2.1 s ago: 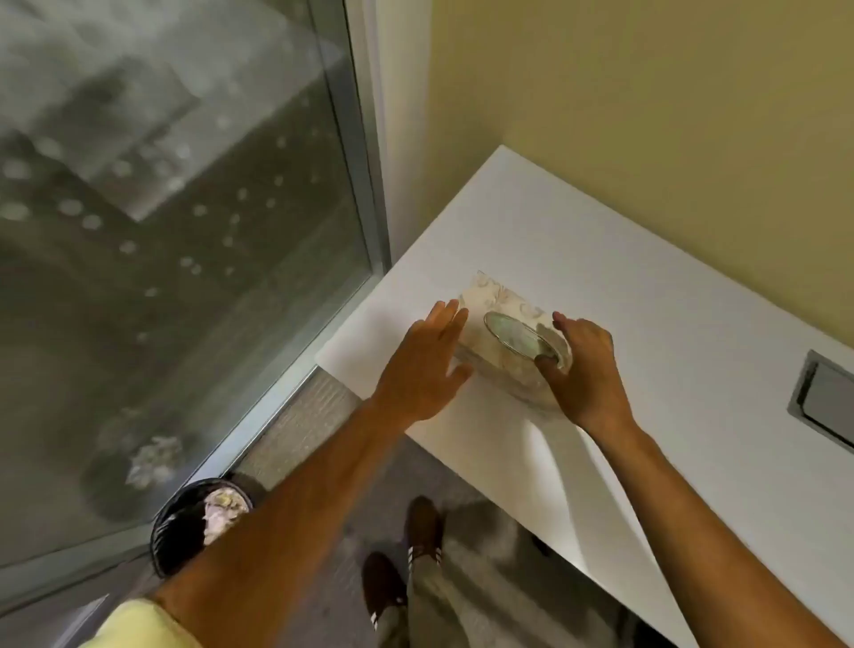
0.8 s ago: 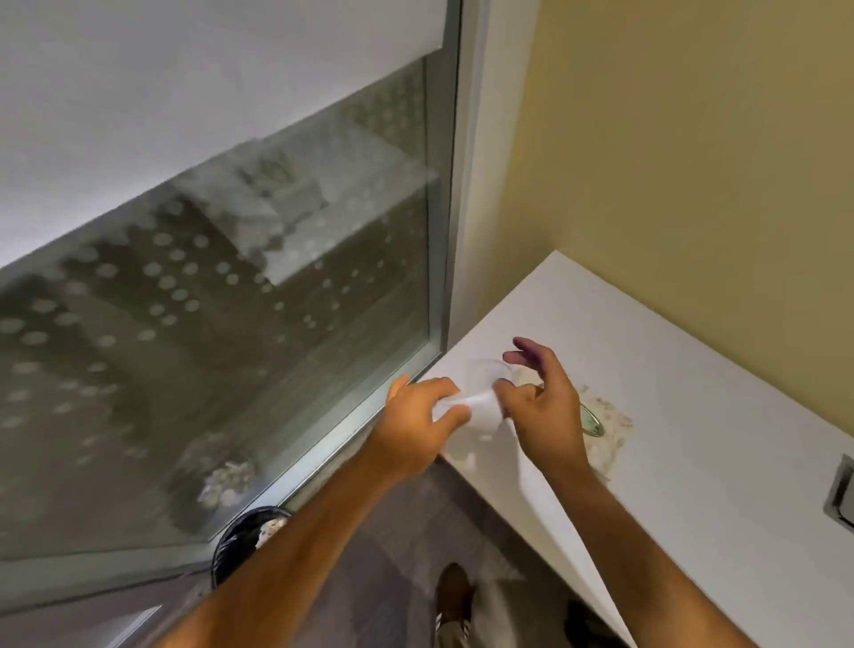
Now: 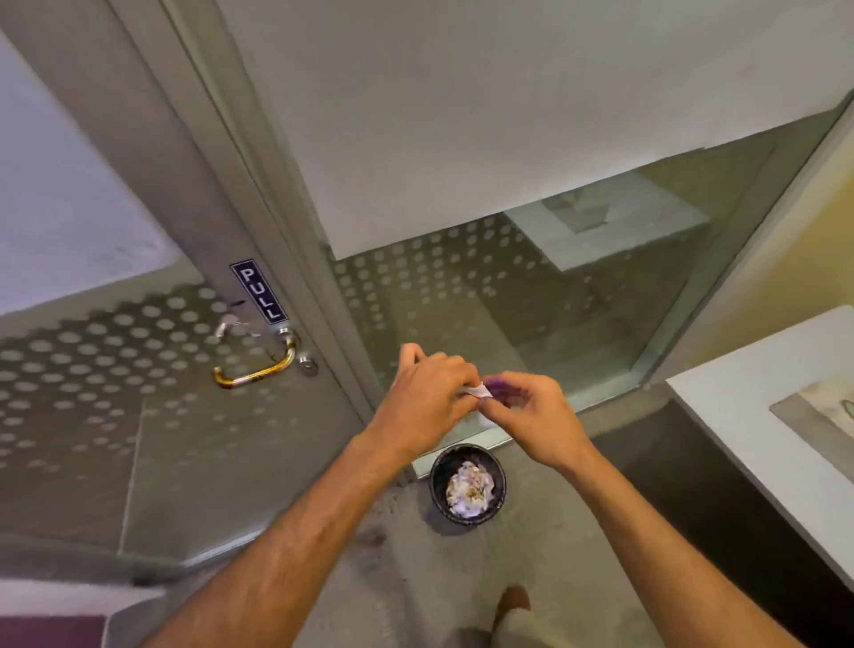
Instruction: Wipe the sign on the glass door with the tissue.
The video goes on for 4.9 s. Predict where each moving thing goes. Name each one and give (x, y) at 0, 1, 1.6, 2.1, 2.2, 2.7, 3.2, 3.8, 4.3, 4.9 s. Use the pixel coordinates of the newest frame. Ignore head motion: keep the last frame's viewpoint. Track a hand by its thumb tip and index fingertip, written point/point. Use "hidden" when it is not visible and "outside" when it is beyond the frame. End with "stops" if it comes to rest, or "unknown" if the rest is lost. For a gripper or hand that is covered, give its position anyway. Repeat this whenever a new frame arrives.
white tissue: (476, 390) (242, 317) (239, 312) (247, 308) (225, 303) (240, 327) (287, 334) (274, 349) (271, 348) (267, 353)
left hand: (484, 396)/(475, 389) (172, 295)/(202, 247) (194, 304)/(208, 248) stops
right hand: (473, 404)/(470, 394) (251, 327)/(257, 306) (251, 313)/(244, 309) (255, 304)/(253, 301) (241, 301)/(233, 300) (252, 318)/(250, 319) (296, 330)/(302, 331) (281, 338)/(292, 341) (281, 341)/(280, 340) (271, 354)/(275, 355)

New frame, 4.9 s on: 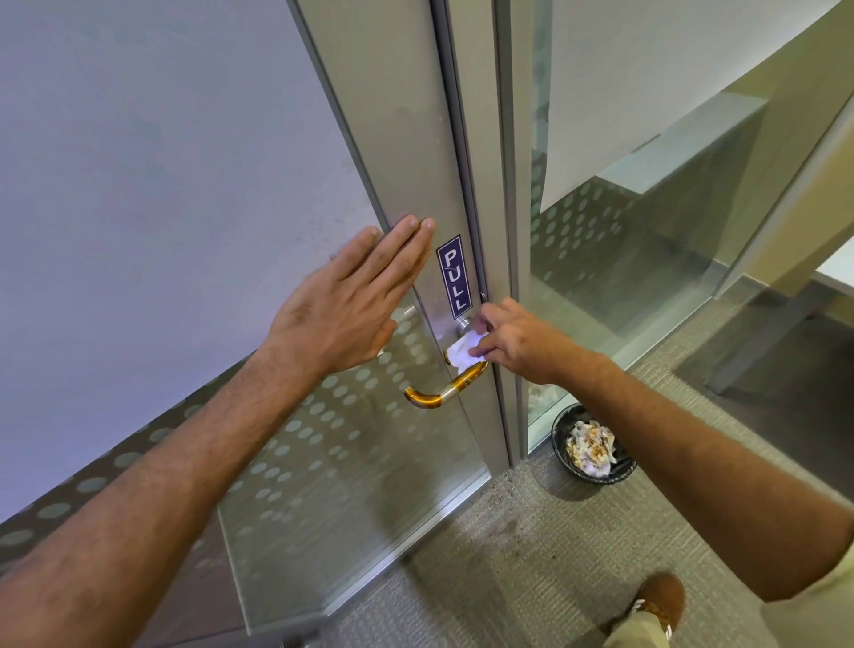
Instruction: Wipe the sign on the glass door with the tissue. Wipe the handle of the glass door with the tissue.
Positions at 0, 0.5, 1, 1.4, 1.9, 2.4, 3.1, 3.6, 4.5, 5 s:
white tissue: (466, 351) (460, 368) (414, 387) (394, 390) (414, 409) (489, 380) (428, 420) (413, 386) (449, 362) (459, 398)
right hand: (477, 351)/(471, 352) (476, 368)/(467, 359) (445, 425)/(428, 410) (426, 431)/(408, 408) (451, 418)/(425, 405) (494, 383)/(494, 372) (426, 417)/(437, 411) (409, 392)/(406, 382) (447, 365)/(455, 357) (462, 393)/(465, 392)

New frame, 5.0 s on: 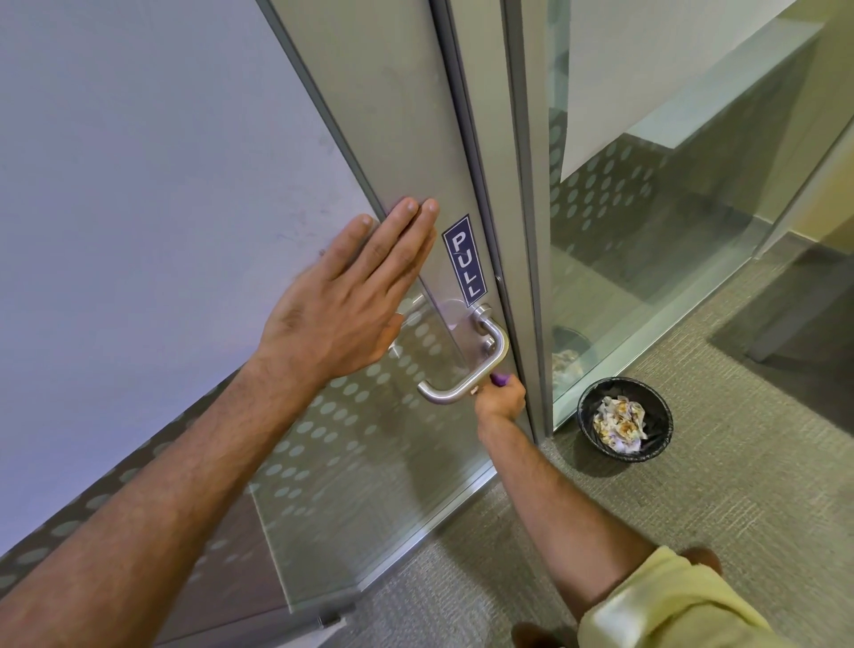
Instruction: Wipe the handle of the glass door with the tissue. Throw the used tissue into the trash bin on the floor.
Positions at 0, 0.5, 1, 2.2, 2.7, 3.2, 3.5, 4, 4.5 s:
white tissue: (478, 387) (531, 368) (490, 381) (457, 347) (504, 354) (434, 392) (425, 378) (524, 411) (671, 372)
left hand: (409, 307)/(429, 213) (404, 304)/(430, 210) (404, 303)/(428, 212) (403, 297)/(428, 208) (401, 295)/(424, 205) (399, 296)/(426, 208) (402, 300)/(430, 212) (397, 298)/(420, 205) (625, 379)/(591, 312)
right hand: (480, 382)/(484, 380) (538, 373)/(550, 359) (488, 382)/(497, 367) (461, 347)/(466, 334) (508, 354)/(505, 344) (438, 394)/(434, 382) (422, 377)/(413, 373) (526, 408)/(521, 398) (670, 364)/(666, 363)

